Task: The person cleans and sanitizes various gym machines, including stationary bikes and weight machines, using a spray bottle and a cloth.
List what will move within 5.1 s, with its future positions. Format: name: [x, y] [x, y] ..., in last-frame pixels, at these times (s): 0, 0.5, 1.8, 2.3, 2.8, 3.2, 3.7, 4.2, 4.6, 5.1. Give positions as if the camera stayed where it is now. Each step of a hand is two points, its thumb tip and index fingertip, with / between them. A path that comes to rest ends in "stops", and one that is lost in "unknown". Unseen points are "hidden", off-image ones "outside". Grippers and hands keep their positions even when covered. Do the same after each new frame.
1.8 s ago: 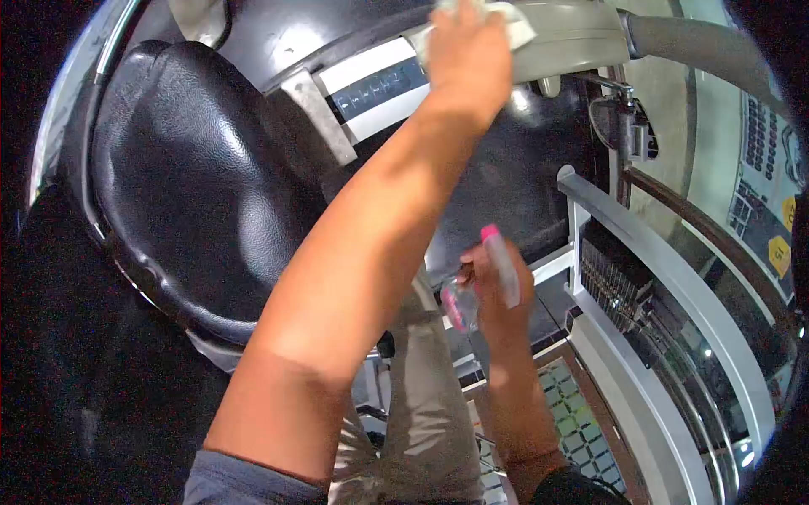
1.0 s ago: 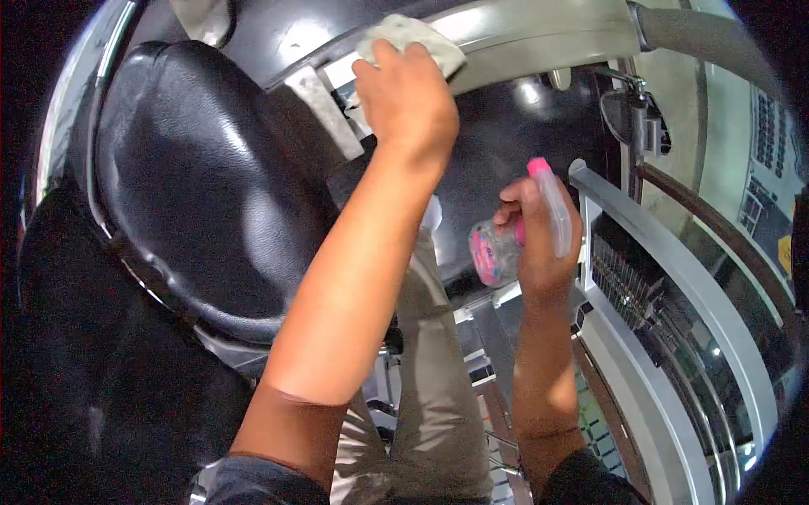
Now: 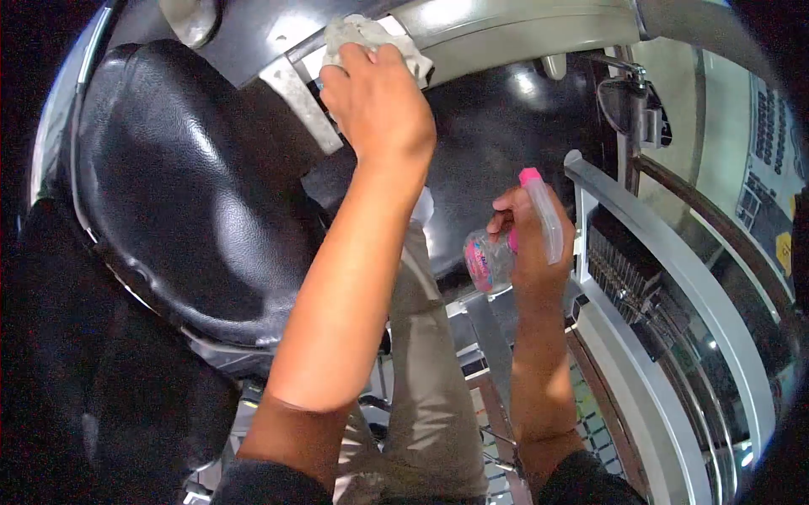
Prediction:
off-white cleaning cloth: [373, 48] hidden [574, 12] [566, 17] [487, 47] [502, 45] [527, 22] [411, 49] outside [398, 41]
clear spray bottle with pink nozzle: [506, 240] [507, 251] [523, 268] [506, 284] [491, 299] [495, 306] [489, 310] [489, 314] [491, 310] [486, 306]
left hand: [389, 64]/[382, 57] outside [559, 21]/[579, 17] [568, 68]/[577, 60] [464, 108]/[461, 102] [495, 105]/[491, 93] [519, 69]/[520, 62] [438, 104]/[442, 94] [428, 23]/[433, 18] [450, 72]/[452, 60]
right hand: [518, 194]/[505, 203] [521, 208]/[499, 220] [533, 229]/[517, 241] [508, 252]/[500, 261] [493, 269]/[487, 274] [494, 277]/[490, 281] [489, 283]/[485, 284] [493, 286]/[487, 289] [491, 285]/[488, 287] [487, 281]/[485, 286]

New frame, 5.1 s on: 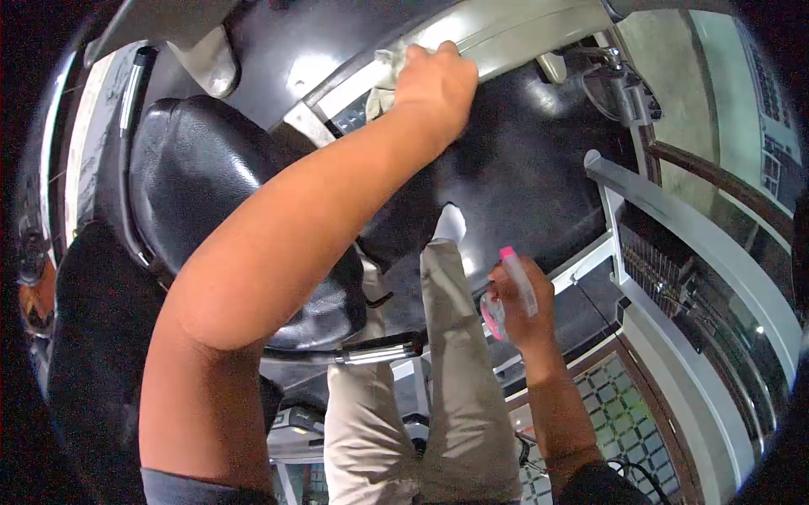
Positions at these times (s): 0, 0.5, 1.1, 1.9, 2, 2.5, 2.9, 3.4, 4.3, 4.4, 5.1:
off-white cleaning cloth: [392, 76] [414, 37] [449, 157] outside outside hidden hidden hidden hidden hidden hidden
clear spray bottle with pink nozzle: [502, 298] [509, 298] [476, 332] hidden hidden hidden hidden hidden hidden hidden hidden
left hand: [440, 94]/[441, 84] [447, 71]/[457, 53] [424, 129]/[421, 129] outside outside unknown
right hand: [499, 273]/[501, 280] [507, 271]/[504, 278] [479, 296]/[478, 301] unknown

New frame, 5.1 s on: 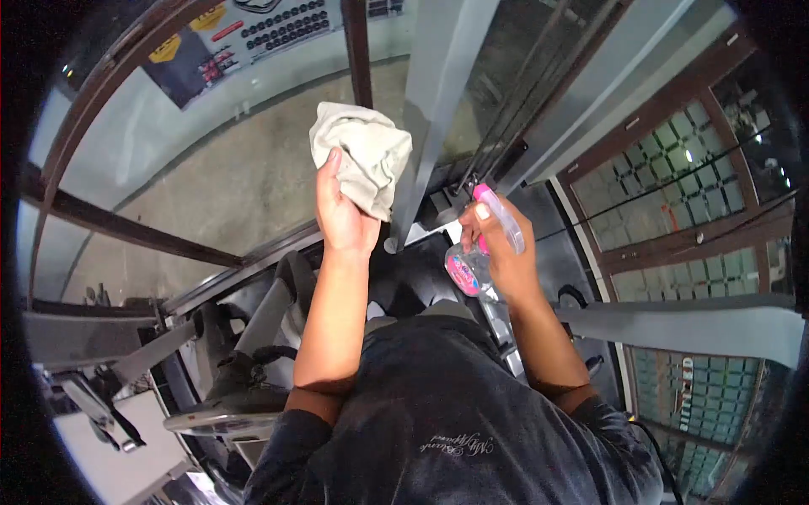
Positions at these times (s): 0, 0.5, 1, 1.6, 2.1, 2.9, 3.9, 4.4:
off-white cleaning cloth: [363, 154] [416, 19] [421, 31] [424, 54] [420, 36] [418, 81] [416, 73] [419, 97]
clear spray bottle with pink nozzle: [478, 250] [514, 237] [509, 228] [515, 231] [517, 228] [517, 228] [506, 234] [503, 235]
left hand: [328, 151]/[352, 124] [400, 4]/outside [431, 38]/[423, 15] [433, 61]/[431, 45] [434, 45]/[429, 26] [429, 85]/[416, 68] [426, 86]/[418, 65] [425, 104]/[417, 84]
right hand: [477, 211]/[468, 220] [524, 198]/[509, 209] [518, 190]/[504, 206] [523, 194]/[508, 211] [526, 193]/[511, 208] [525, 192]/[511, 208] [511, 199]/[501, 214] [509, 201]/[499, 216]

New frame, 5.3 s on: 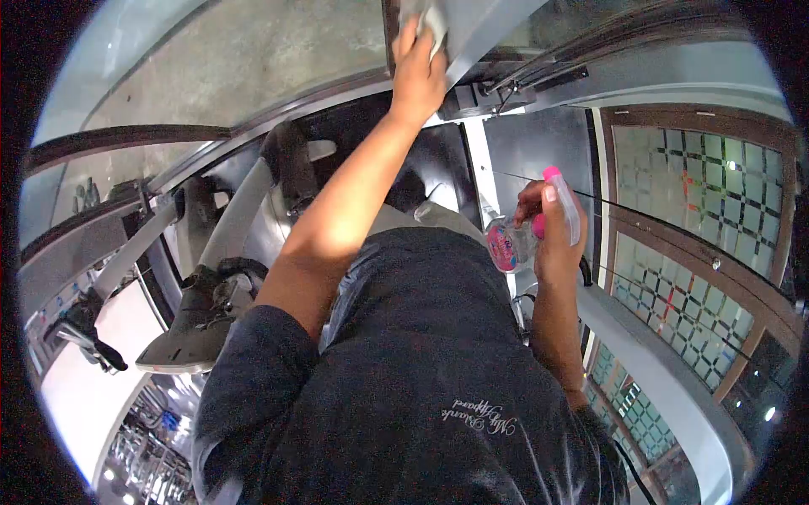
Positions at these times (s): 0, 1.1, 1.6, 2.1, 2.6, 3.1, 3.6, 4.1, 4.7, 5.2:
off-white cleaning cloth: [430, 28] [407, 56] [403, 83] [402, 93] [402, 99] [431, 43] outside outside outside [452, 42]
clear spray bottle with pink nozzle: [527, 229] [470, 184] [432, 153] [420, 153] [424, 160] [433, 185] [480, 237] [506, 244] [529, 258] [535, 267]
left hand: [437, 51]/[434, 26] [417, 73]/[414, 55] [411, 99]/[409, 78] [410, 105]/[408, 93] [411, 110]/[410, 99] [430, 67]/[431, 44] [445, 11]/outside [463, 10]/outside outside [471, 77]/[492, 63]
right hand: [547, 187]/[527, 196] [480, 146]/[472, 163] [435, 126]/[435, 145] [421, 128]/[424, 148] [424, 134]/[428, 155] [437, 151]/[437, 166] [495, 192]/[480, 202] [522, 197]/[500, 206] [552, 214]/[530, 218] [554, 227]/[535, 231]

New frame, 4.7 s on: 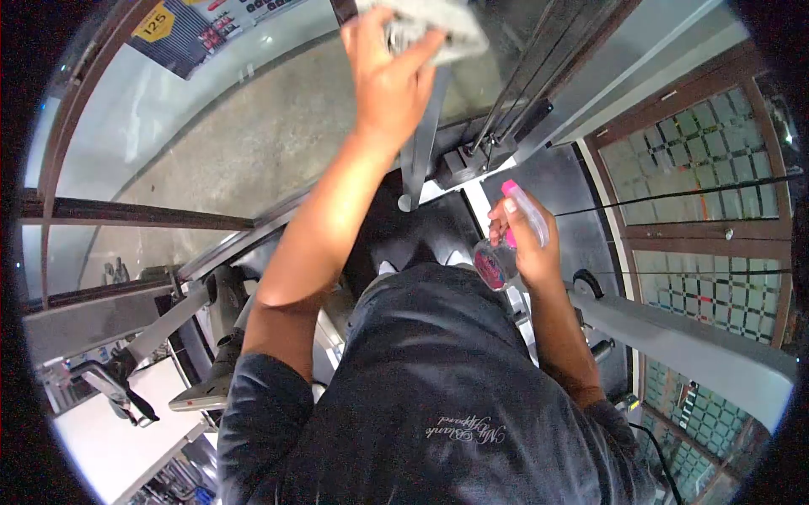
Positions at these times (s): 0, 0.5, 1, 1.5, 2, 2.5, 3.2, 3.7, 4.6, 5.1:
off-white cleaning cloth: [427, 28] [412, 106] [429, 77] [433, 62] [423, 121] [425, 140] [440, 83] [431, 73] outside [443, 89]
clear spray bottle with pink nozzle: [503, 244] [514, 253] [516, 255] [534, 258] [547, 258] [546, 252] [547, 255] [550, 259] [544, 259] [559, 282]
left hand: [424, 61]/[447, 34] [432, 129]/[443, 113] [455, 108]/[468, 91] [470, 102]/[473, 91] [449, 145]/[449, 139] [440, 160]/[439, 156] [464, 98]/[459, 87] [467, 97]/[461, 89] outside [458, 116]/[471, 102]
right hand: [507, 201]/[495, 214] [516, 214]/[506, 226] [518, 217]/[509, 227] [539, 222]/[527, 231] [555, 222]/[543, 231] [548, 218]/[539, 229] [548, 221]/[542, 236] [552, 226]/[543, 237] [546, 225]/[536, 235] [564, 251]/[551, 252]

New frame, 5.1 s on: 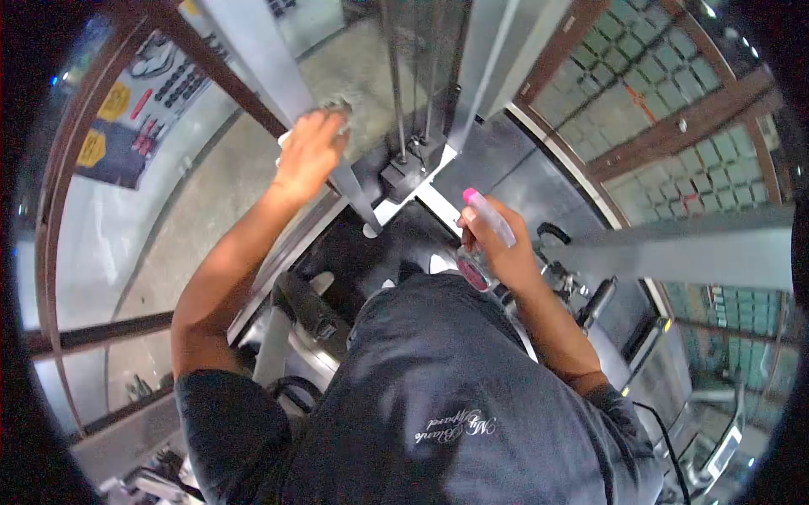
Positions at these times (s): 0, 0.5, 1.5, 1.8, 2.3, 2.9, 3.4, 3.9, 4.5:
off-white cleaning cloth: [316, 126] [376, 154] [528, 303] [571, 327] [597, 304] [662, 299] [678, 288] [688, 282] [689, 281]
clear spray bottle with pink nozzle: [478, 246] [486, 315] [585, 396] [594, 404] [589, 402] [616, 398] [632, 396] [639, 393] [654, 389]
left hand: [338, 142]/[343, 126] [359, 157]/[384, 144] [516, 290]/[531, 278] [569, 326]/[570, 301] [603, 306]/[598, 274] [680, 275]/[684, 260] [696, 275]/[690, 256] [703, 274]/[697, 252] [704, 274]/[695, 254]
right hand: [467, 216]/[461, 222] [482, 284]/[480, 295] [607, 377]/[592, 376] [616, 386]/[601, 385] [610, 386]/[596, 385] [631, 382]/[620, 383] [646, 381]/[639, 374] [655, 378]/[644, 373] [670, 370]/[658, 368]

